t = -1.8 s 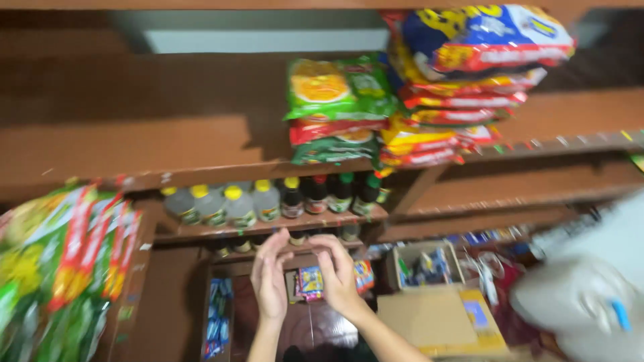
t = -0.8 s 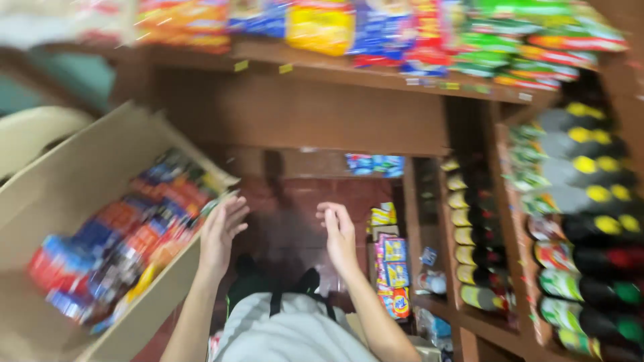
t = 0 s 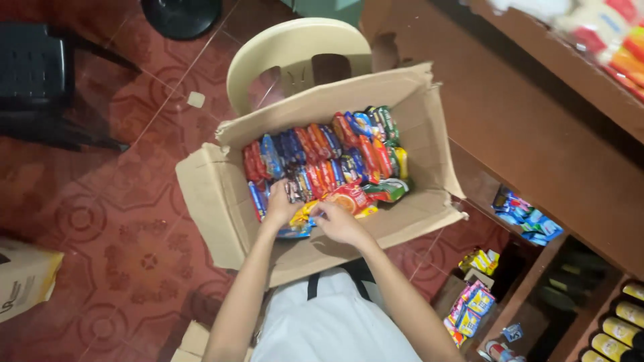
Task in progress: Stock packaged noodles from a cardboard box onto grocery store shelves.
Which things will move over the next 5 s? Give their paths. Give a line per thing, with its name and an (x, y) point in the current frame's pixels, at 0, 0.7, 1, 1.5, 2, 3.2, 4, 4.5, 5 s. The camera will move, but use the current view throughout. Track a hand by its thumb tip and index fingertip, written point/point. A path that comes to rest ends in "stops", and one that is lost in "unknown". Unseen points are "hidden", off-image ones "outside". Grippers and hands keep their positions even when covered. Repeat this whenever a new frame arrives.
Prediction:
blue Nissin Ramen noodle packet: hidden (287, 191) (293, 171) (414, 219) (596, 321) outside outside outside outside
left hand: (302, 203)/(288, 178) (277, 168)/(283, 174) (287, 171)/(271, 159) (404, 217)/(403, 202) (589, 304)/(584, 299) outside outside outside outside
right hand: (315, 219)/(313, 216) (286, 185)/(281, 178) (311, 178)/(311, 180) (436, 226)/(446, 206) (633, 351)/(619, 342) outside outside outside outside

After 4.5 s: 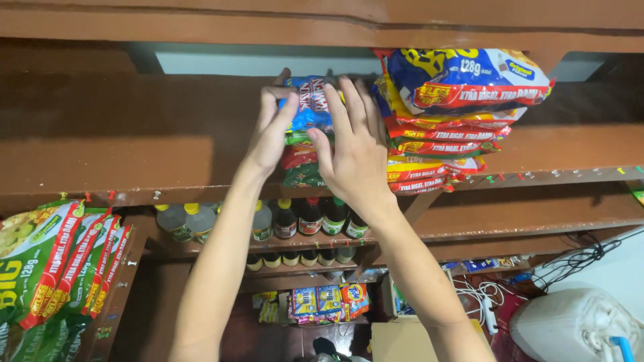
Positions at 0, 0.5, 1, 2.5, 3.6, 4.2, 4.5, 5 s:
left hand: (288, 95)/(294, 91) (291, 102)/(291, 83) (268, 227)/(259, 196) outside outside outside outside outside
right hand: (312, 131)/(329, 89) (316, 130)/(330, 93) (284, 250)/(290, 234) outside outside outside outside outside

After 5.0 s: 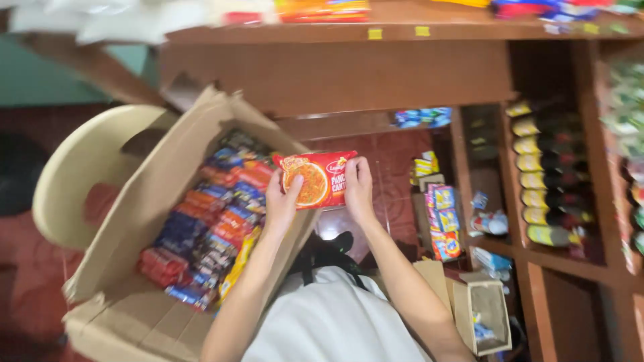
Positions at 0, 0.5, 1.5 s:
red Pancit Canton noodle packet: (317, 180) (487, 186) outside
left hand: (299, 177)/(294, 168) (473, 174)/(469, 158) outside
right hand: (350, 161)/(345, 168) (519, 194)/(503, 198) outside

